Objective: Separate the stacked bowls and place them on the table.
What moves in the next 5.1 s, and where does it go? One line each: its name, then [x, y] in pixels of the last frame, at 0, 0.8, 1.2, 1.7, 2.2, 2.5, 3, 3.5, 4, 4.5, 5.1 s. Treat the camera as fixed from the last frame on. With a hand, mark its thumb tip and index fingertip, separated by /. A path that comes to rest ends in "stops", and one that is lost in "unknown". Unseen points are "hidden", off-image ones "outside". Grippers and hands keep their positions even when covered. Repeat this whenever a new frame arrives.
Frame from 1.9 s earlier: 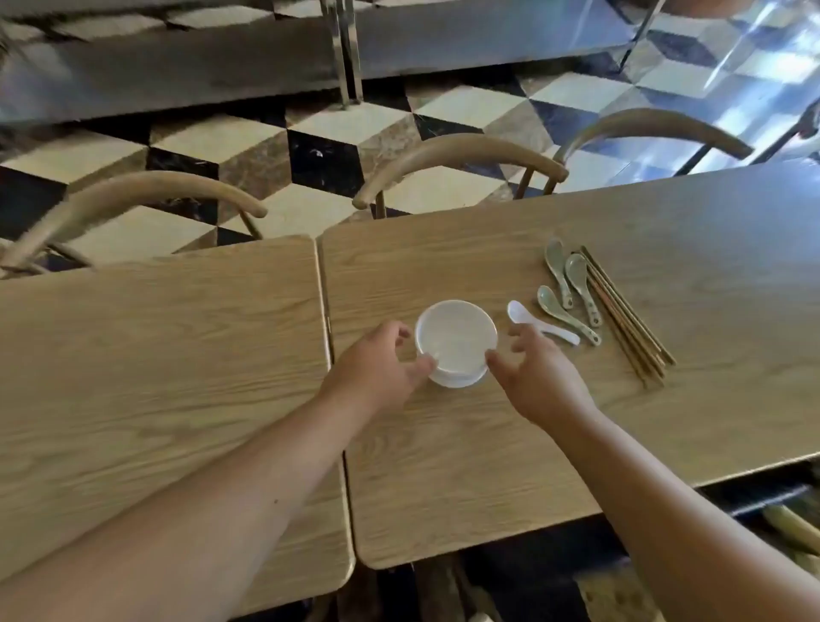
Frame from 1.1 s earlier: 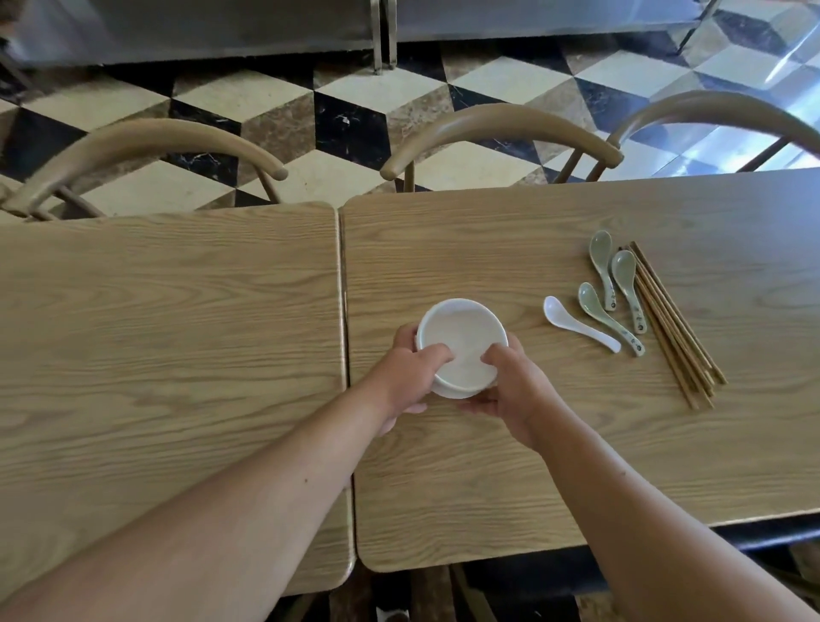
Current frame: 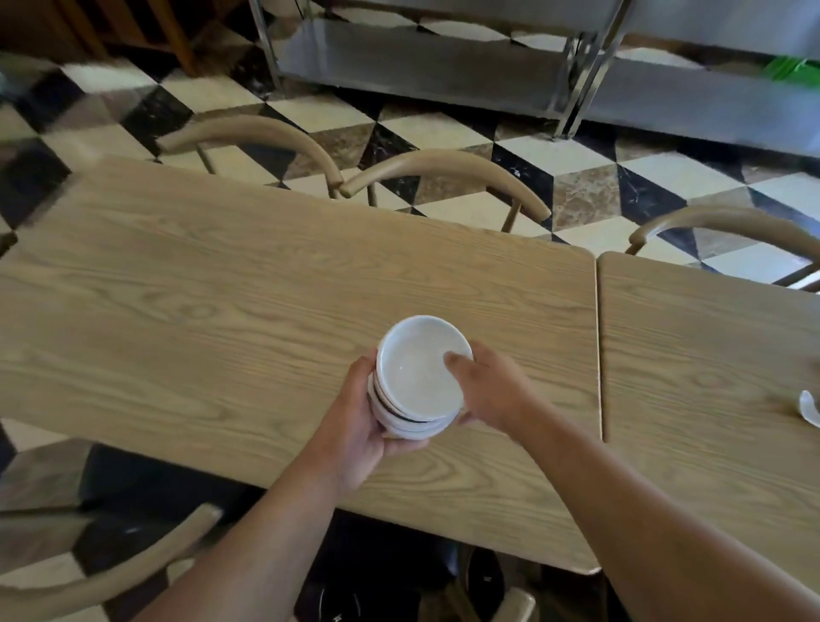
white bowl: [424, 367] [375, 393] [409, 367] [401, 362] [431, 345] [423, 394] [412, 403] [400, 396] [375, 392] stops
white bowl: [416, 386] [365, 412] [381, 406] [381, 418] [338, 399] [313, 394] [306, 399] [306, 401] [273, 399] outside outside
white bowl: [413, 398] [360, 424] [382, 417] [361, 411] [344, 406] [321, 400] [314, 404] [314, 406] [280, 403] outside outside
white bowl: [410, 407] [355, 434] [381, 426] [363, 418] [348, 412] [326, 406] [319, 410] [319, 411] [285, 408] outside outside
left hand: [378, 357]/[415, 368] [326, 384]/[365, 387] [358, 390]/[383, 381] [364, 423]/[371, 382] [326, 421]/[326, 385] [304, 418]/[301, 382] [297, 424]/[294, 386] [296, 427]/[293, 388] [258, 422]/[260, 380] outside outside
right hand: [449, 352]/[444, 359] [407, 369]/[412, 380] [435, 351]/[432, 355] [424, 342]/[426, 352] [461, 335]/[459, 337] [454, 394]/[448, 382] [442, 404]/[436, 391] [427, 404]/[426, 394] [333, 357]/[350, 342] [19, 326]/[28, 326] outside

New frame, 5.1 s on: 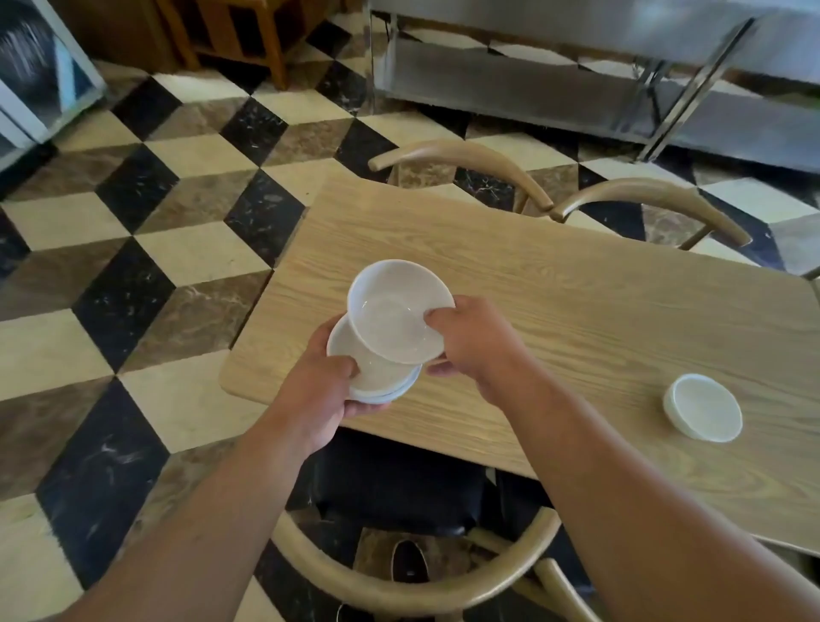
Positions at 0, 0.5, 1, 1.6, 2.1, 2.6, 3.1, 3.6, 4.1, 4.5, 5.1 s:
white bowl: [401, 312] [443, 342] [430, 354] stops
white bowl: [369, 364] [352, 342] [358, 341] [344, 313] [183, 218] [211, 156] [290, 46] [366, 41] [444, 103] [479, 111] [442, 154]
white bowl: [375, 376] [353, 352] hidden hidden hidden [204, 176] [284, 67] [359, 49] [442, 87] [491, 81] [483, 131]
left hand: [359, 373]/[361, 321] [334, 357]/[337, 311] [340, 354]/[348, 308] [320, 319]/[328, 275] [140, 169]/[165, 171] [176, 108]/[197, 113] [271, 5]/[286, 11] [368, 1]/[381, 7] [456, 62]/[467, 72] [500, 65]/[512, 78] [499, 121]/[503, 127]
right hand: [432, 317]/[421, 319] [467, 351]/[465, 338] [453, 371]/[451, 351] [403, 291]/[401, 288] [213, 220]/[214, 209] [228, 154]/[236, 151] [303, 40]/[311, 42] [368, 23]/[378, 25] [439, 94]/[450, 91] [480, 95]/[486, 98] [425, 134]/[433, 135]

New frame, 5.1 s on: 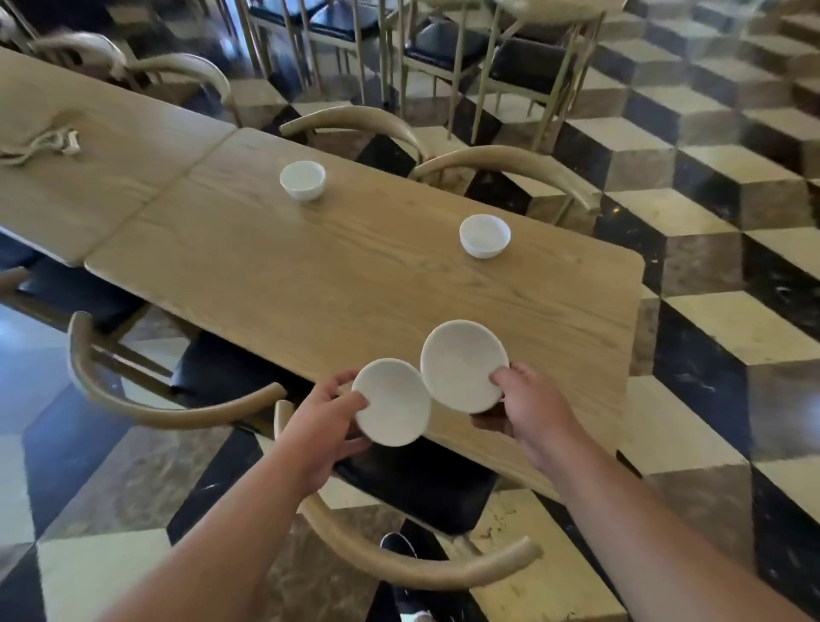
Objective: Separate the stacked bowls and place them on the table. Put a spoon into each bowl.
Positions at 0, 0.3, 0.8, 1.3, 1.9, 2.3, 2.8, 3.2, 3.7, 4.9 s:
white bowl: [464, 365] [450, 368] [446, 370] [456, 369] [456, 369] [456, 369] [456, 369] [456, 369] [456, 369] hidden
white bowl: [391, 401] [360, 364] [353, 334] [201, 311] [150, 267] [193, 259] [199, 260] stops
left hand: [366, 399]/[369, 376] [338, 368]/[337, 344] [327, 337]/[330, 314] [164, 303]/[175, 287] [107, 251]/[125, 256] [159, 249]/[172, 247] [169, 248]/[180, 247] [96, 187]/[115, 165] outside unknown
right hand: [493, 376]/[481, 372] [469, 382]/[467, 377] [461, 379]/[465, 378] [231, 307]/[229, 301] [174, 275]/[167, 267] [217, 270]/[207, 259] [220, 272]/[222, 264] [148, 210]/[204, 202] outside unknown

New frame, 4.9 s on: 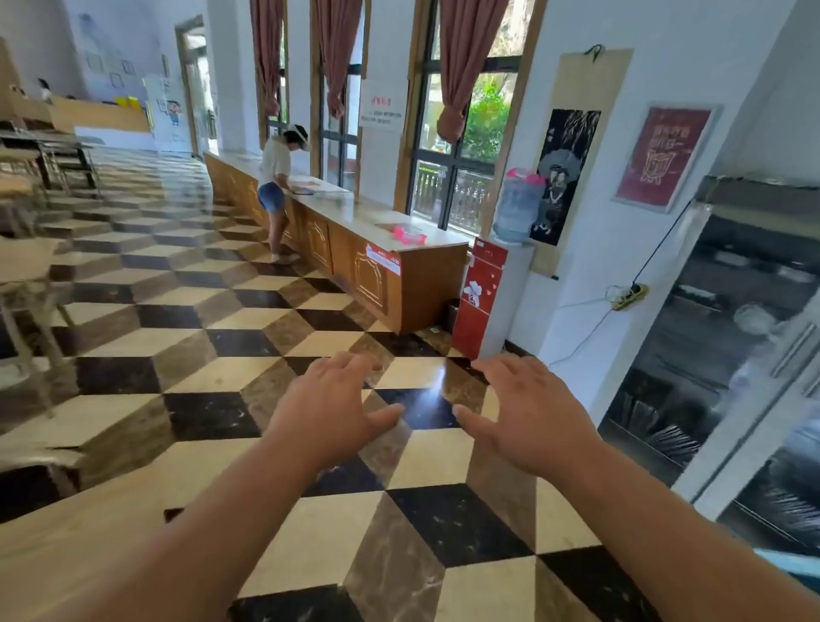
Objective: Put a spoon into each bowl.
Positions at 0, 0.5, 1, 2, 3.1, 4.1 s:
left hand: [413, 402]/[383, 357] [337, 270]/[317, 254] [192, 235]/[161, 226] outside unknown
right hand: [448, 402]/[469, 361] [364, 262]/[373, 249] [207, 225]/[201, 214] outside outside unknown

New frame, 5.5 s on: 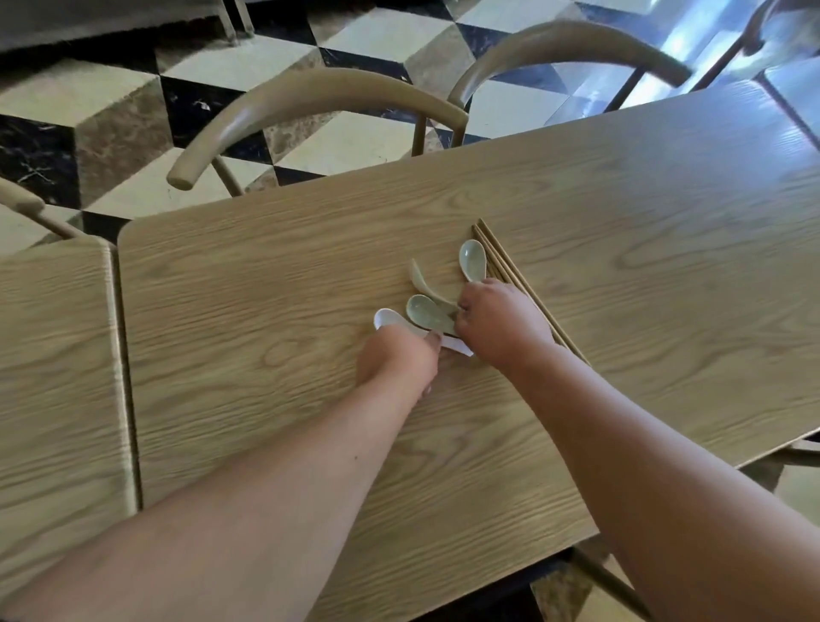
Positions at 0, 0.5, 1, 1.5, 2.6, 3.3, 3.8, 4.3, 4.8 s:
white soup spoon: [407, 327] [418, 329] [411, 316] [404, 317] outside outside outside outside hidden
green soup spoon: [437, 317] [437, 317] [432, 318] [394, 331] outside outside outside outside hidden
green soup spoon: [427, 285] [468, 276] [452, 301] [424, 329] outside outside outside outside outside
green soup spoon: [474, 264] [476, 270] [464, 294] [435, 326] outside outside outside outside outside
left hand: [430, 332]/[427, 364] [432, 352]/[435, 364] [441, 339]/[444, 361] [385, 366]/[389, 370] outside outside outside outside unknown
right hand: [469, 310]/[466, 310] [497, 319]/[498, 309] [467, 352]/[473, 349] [431, 380]/[415, 390] outside outside outside outside outside

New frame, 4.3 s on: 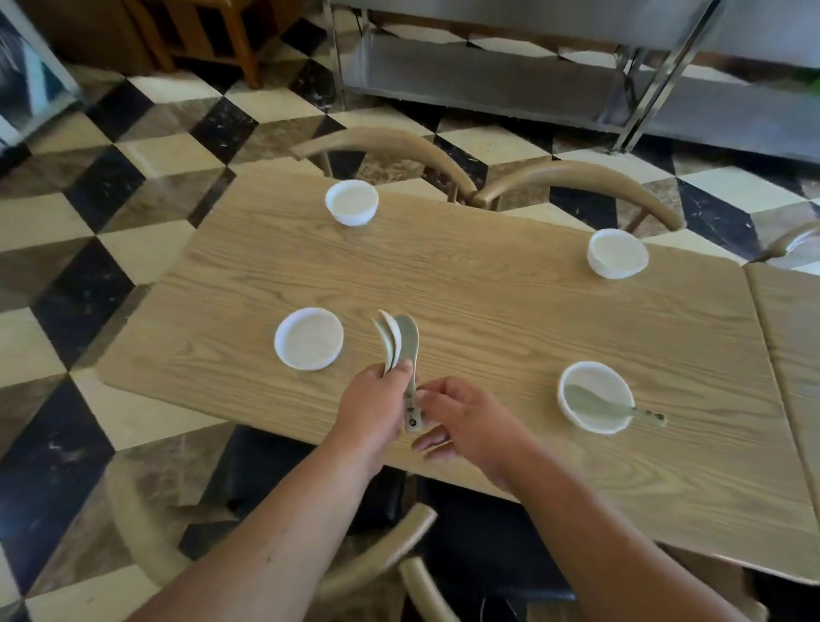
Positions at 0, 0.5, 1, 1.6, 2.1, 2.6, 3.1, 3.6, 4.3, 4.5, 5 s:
white soup spoon: [392, 339] [250, 312] [243, 315] [213, 280] [58, 199] [140, 119] [249, 28] outside [375, 137] [347, 165] [347, 175]
green soup spoon: [384, 346] [241, 315] [231, 316] [197, 277] [32, 184] [111, 97] [243, 0] outside [408, 100] [398, 114] [410, 135]
green soup spoon: [409, 363] [297, 324] [321, 343] stops
left hand: [406, 359]/[417, 377] [249, 340]/[256, 351] [245, 340]/[245, 349] [206, 291]/[217, 303] [34, 191]/[42, 222] [97, 95]/[93, 119] [226, 8]/[233, 17] outside [401, 95]/[389, 98] [396, 108]/[383, 113] [410, 132]/[404, 132]
right hand: [418, 397]/[414, 402] [321, 349]/[311, 354] [355, 342]/[354, 339] [258, 295]/[257, 304] [55, 195]/[40, 197] [138, 125]/[120, 128] [243, 33]/[232, 31] outside [355, 133]/[358, 134] [326, 161]/[327, 159] [326, 169]/[324, 164]

